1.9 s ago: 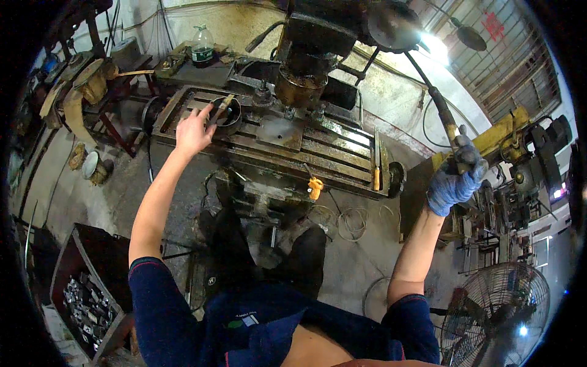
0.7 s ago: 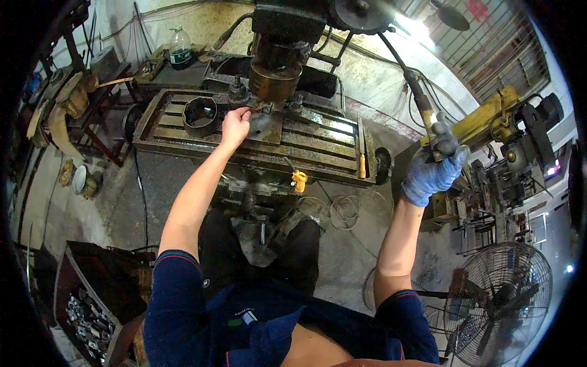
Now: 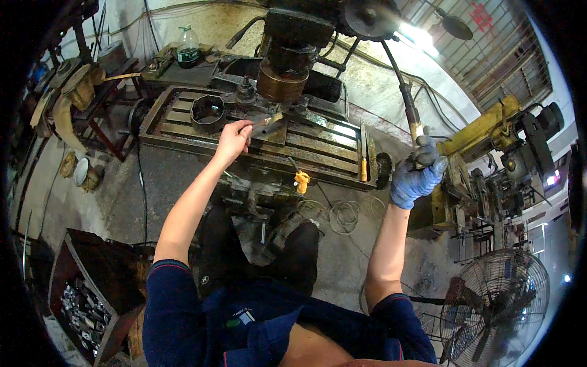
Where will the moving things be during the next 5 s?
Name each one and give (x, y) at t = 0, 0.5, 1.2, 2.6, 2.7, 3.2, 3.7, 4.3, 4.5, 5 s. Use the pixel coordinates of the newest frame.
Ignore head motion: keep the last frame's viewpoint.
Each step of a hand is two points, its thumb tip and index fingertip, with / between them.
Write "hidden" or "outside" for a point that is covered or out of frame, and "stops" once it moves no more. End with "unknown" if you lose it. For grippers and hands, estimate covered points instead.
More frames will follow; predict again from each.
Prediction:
wooden-handled brush: (264, 122) (262, 124) (267, 119) (205, 96) (200, 99) (200, 113) stops
long drill press feed lever: (407, 97) (411, 100) (425, 91) (471, 41) stops
yellow air blow gun: (302, 180) (302, 180) (302, 180) (302, 180) (302, 180) (302, 178) (305, 178) (287, 141) (287, 136) (292, 215)
left hand: (251, 127)/(253, 125) (249, 129)/(251, 126) (257, 129)/(257, 122) (198, 109)/(199, 100) (194, 114)/(193, 105) (195, 125)/(194, 116) (202, 128)/(200, 115) (174, 112)/(174, 103) (170, 123)/(171, 112) (213, 239)/(210, 237)
right hand: (445, 160)/(421, 163) (446, 158)/(423, 156) (471, 139)/(451, 132) (333, 183)/(333, 180) (315, 186)/(315, 188) (298, 188)/(297, 185) (297, 188)/(301, 186) (289, 154)/(301, 153) (289, 149)/(300, 150) (298, 228)/(308, 228)

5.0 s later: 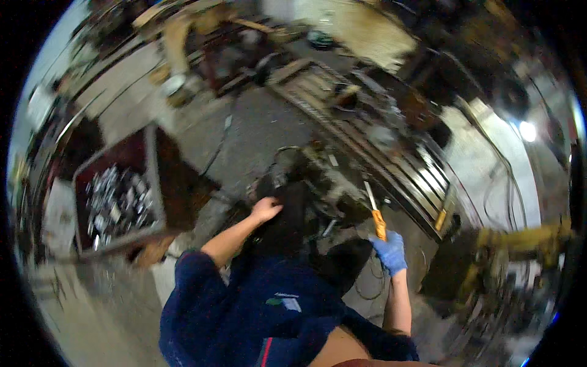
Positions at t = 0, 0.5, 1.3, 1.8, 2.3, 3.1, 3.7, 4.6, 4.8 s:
yellow air blow gun: (379, 223) (342, 243) (346, 231) (349, 229) (349, 228) (345, 225) (349, 235) (391, 189) (388, 193)
small metal block: hidden hidden hidden hidden (153, 185) (124, 178) (298, 174) (339, 180) (332, 184)
left hand: (281, 207)/(277, 204) (245, 178)/(253, 174) (159, 171)/(165, 152) (150, 201)/(150, 182) (144, 199)/(154, 187) (133, 189)/(129, 175) (284, 172)/(304, 152) (337, 173)/(344, 168) (332, 179)/(340, 175)
right hand: (370, 237)/(377, 242) (342, 259)/(347, 246) (339, 253)/(343, 234) (341, 251)/(345, 232) (338, 250)/(343, 232) (335, 247)/(339, 227) (344, 253)/(347, 234) (387, 197)/(391, 201) (383, 203)/(385, 207)

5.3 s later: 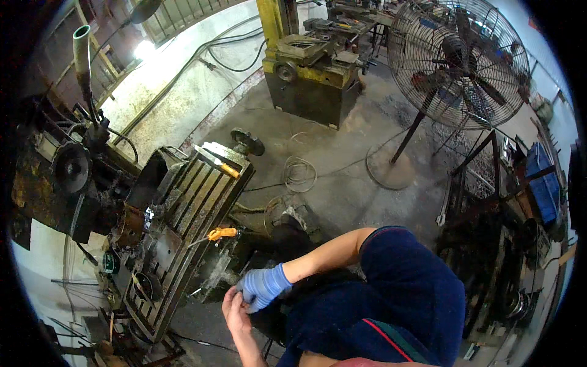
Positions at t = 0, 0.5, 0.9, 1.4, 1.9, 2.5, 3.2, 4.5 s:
long drill press feed lever: (83, 76) (83, 76) (83, 76) (83, 76) (83, 76) (83, 76) (83, 76) (115, 130)
small metal block: (240, 295) (228, 297) (228, 301) (229, 297) (188, 268) (158, 241) (151, 237) (152, 235)
left hand: (236, 294)/(235, 286) (229, 298)/(222, 296) (228, 302)/(227, 303) (226, 296)/(226, 298) (169, 270)/(168, 273) (164, 243)/(160, 241) (159, 235)/(150, 236) (159, 235)/(154, 236)
right hand: (249, 307)/(253, 299) (228, 290)/(231, 297) (227, 291)/(233, 302) (229, 297)/(235, 301) (232, 286)/(242, 293) (291, 231)/(294, 237) (197, 86)/(187, 70) (149, 105)/(149, 102)

